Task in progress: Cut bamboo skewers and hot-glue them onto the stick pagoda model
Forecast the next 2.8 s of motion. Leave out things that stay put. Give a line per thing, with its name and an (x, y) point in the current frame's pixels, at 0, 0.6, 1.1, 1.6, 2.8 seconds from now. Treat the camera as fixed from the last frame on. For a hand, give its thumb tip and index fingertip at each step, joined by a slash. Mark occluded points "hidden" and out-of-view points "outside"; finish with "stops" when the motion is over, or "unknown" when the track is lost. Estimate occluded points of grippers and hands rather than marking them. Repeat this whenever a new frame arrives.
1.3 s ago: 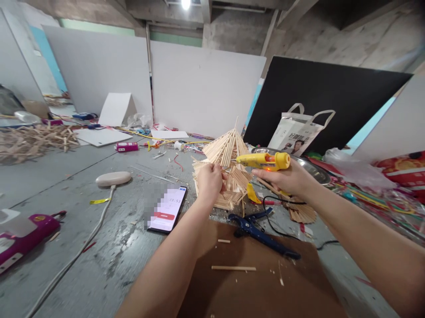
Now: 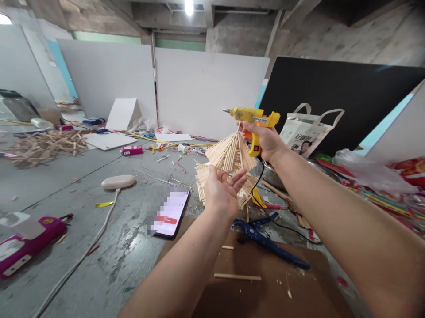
yellow hot glue gun: (254, 118) (254, 119) (254, 120) (309, 154) (304, 224)
short bamboo offcut: (227, 247) (227, 247) (227, 247) (227, 247) (234, 238)
left hand: (211, 166)/(223, 171) (213, 164)/(226, 168) (212, 164)/(226, 167) (226, 163)/(213, 148) (224, 233)/(227, 237)
right hand: (244, 123)/(241, 122) (243, 125)/(242, 123) (243, 125)/(241, 124) (290, 160)/(290, 155) (289, 224)/(288, 221)

